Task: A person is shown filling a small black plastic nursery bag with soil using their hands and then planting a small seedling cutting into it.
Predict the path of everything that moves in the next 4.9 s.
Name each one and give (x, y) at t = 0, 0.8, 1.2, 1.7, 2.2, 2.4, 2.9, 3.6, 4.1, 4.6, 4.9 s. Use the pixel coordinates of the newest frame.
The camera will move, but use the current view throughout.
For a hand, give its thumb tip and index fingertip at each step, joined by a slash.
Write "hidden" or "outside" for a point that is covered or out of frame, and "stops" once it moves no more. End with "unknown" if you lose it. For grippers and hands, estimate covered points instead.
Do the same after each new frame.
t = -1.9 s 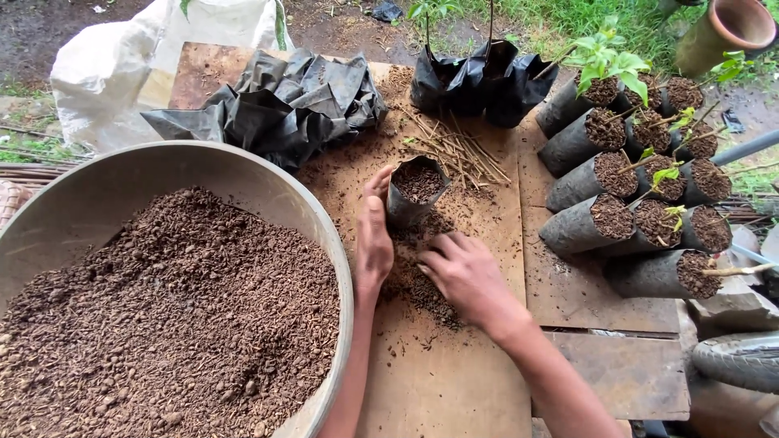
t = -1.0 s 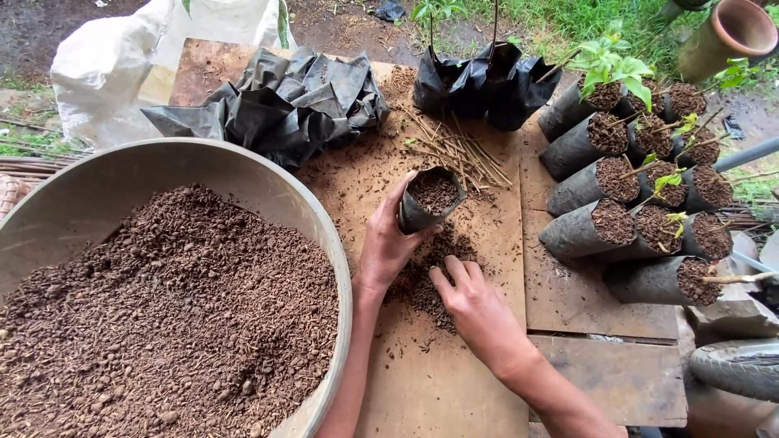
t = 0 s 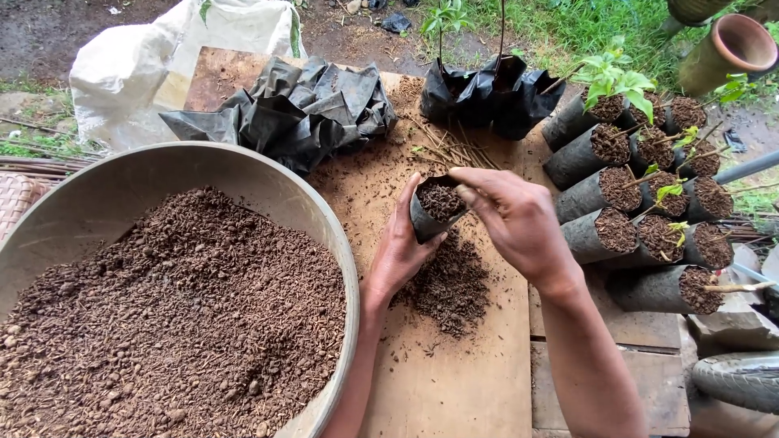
small black nursery bag filled with soil: (436, 208) (385, 194) (393, 193) (378, 193) (410, 197) (428, 203) (433, 205) (439, 211) (435, 213) (435, 212) (443, 206)
left hand: (442, 237)/(416, 169) (407, 208)/(346, 170) (406, 216)/(356, 160) (400, 208)/(340, 167) (429, 220)/(381, 165) (447, 229)/(415, 172) (388, 211)/(411, 174) (395, 223)/(415, 172) (384, 221)/(395, 171) (392, 213)/(419, 176) (381, 216)/(406, 165)
right hand: (464, 184)/(450, 168) (441, 266)/(421, 263) (393, 295)/(385, 282) (405, 274)/(391, 259) (436, 326)/(440, 254) (422, 288)/(427, 257) (417, 248)/(436, 185) (420, 256)/(430, 190) (424, 256)/(444, 172) (419, 256)/(434, 186) (411, 244)/(437, 183)

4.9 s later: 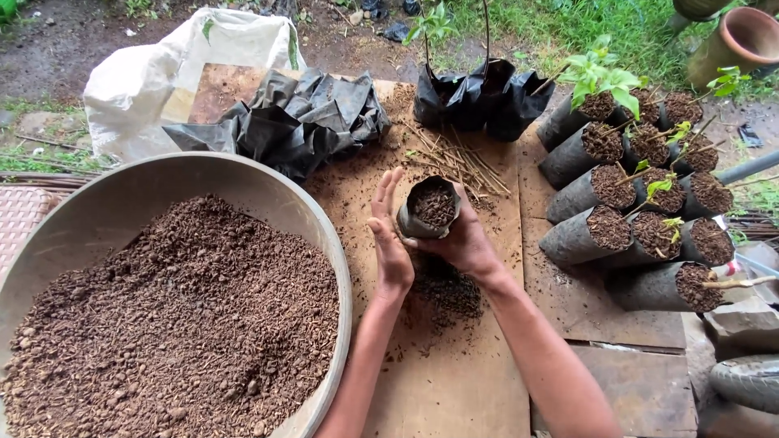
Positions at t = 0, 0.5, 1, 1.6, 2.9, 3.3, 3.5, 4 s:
left hand: (365, 218)/(392, 169) (366, 221)/(388, 176) (375, 216)/(396, 178) (368, 218)/(401, 178) (446, 235)/(405, 179) (444, 236)/(404, 180) stops
right hand: (400, 246)/(423, 185) (398, 253)/(420, 176) (390, 233)/(426, 174) (413, 249)/(439, 173) (445, 273)/(433, 261) (422, 196)/(410, 178) (419, 187)/(408, 172) (428, 185)/(417, 169)

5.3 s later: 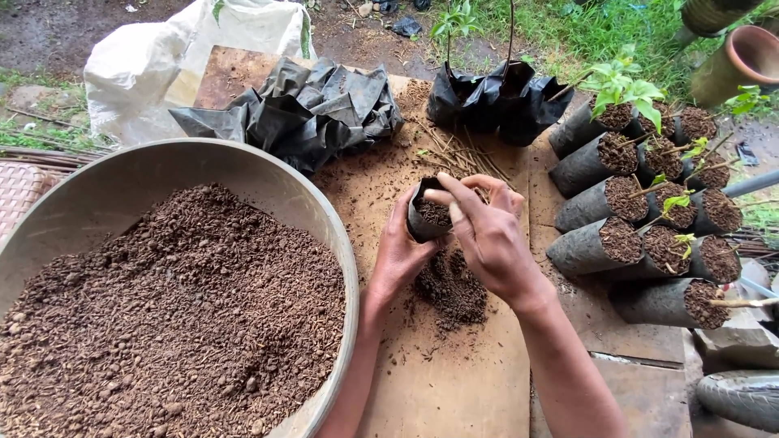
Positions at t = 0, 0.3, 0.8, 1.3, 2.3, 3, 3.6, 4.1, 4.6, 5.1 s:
right hand: (456, 204)/(436, 174) (491, 225)/(477, 193) (476, 310)/(440, 277) (465, 312)/(439, 282) (450, 192)/(432, 163) (432, 198)/(430, 166) (465, 205)/(456, 195) (404, 318)/(418, 271) (400, 319)/(405, 310) (451, 306)/(450, 272)

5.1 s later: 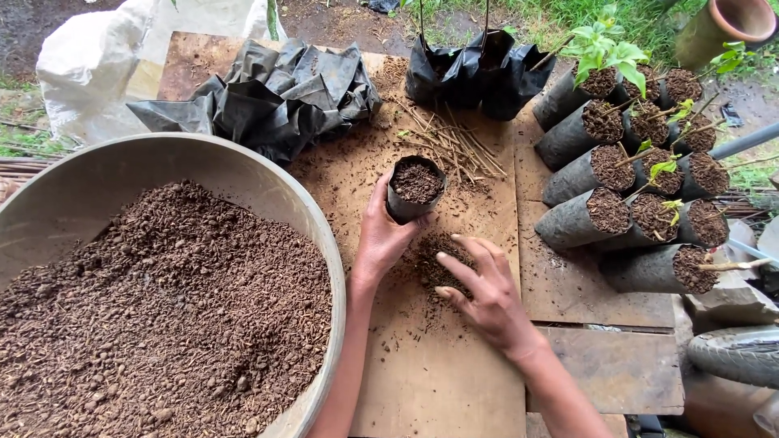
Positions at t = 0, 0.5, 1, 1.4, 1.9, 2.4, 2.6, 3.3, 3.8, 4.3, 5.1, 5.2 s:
right hand: (440, 290)/(438, 256) (421, 272)/(421, 261) (472, 286)/(432, 255) (467, 288)/(434, 263) (436, 179)/(414, 164) (426, 189)/(415, 165) (420, 177)/(411, 146) (457, 239)/(451, 220) (428, 263)/(428, 251) (435, 312)/(421, 269) (444, 285)/(433, 246) (452, 280)/(430, 247)

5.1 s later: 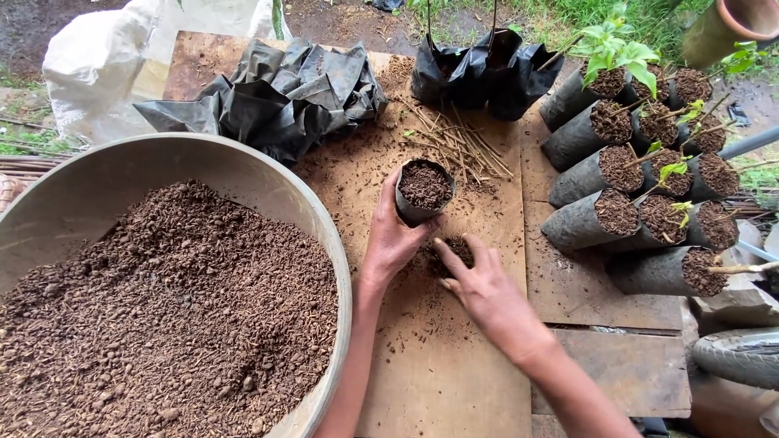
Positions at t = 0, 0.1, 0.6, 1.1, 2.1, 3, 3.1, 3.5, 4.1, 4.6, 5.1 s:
right hand: (449, 287)/(438, 247) (457, 282)/(435, 248) (450, 273)/(438, 258) (442, 186)/(424, 167) (438, 214)/(427, 166) (423, 247)/(426, 173) (427, 240)/(431, 167) (452, 231)/(435, 157) (415, 272)/(422, 245) (461, 282)/(472, 233) (460, 268)/(438, 257)

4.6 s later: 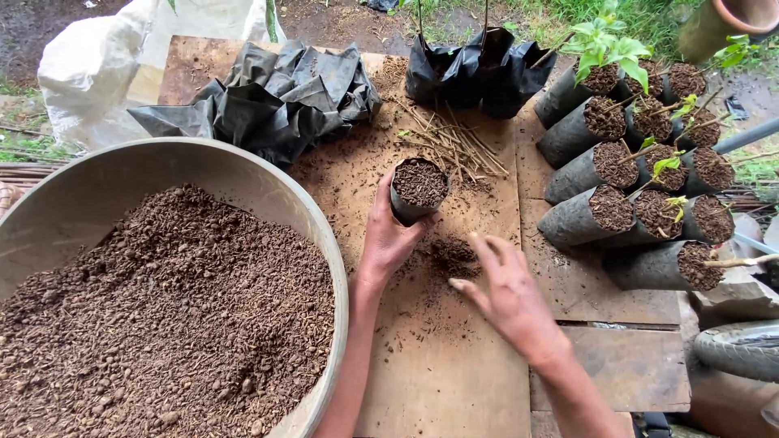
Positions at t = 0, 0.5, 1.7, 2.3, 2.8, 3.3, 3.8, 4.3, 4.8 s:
right hand: (457, 280)/(467, 231) (457, 267)/(435, 255) (443, 182)/(430, 156) (432, 177)/(424, 166) (411, 168)/(412, 170) (422, 154)/(425, 160) (416, 150)/(429, 164) (410, 170)/(415, 173) (400, 183)/(406, 183)

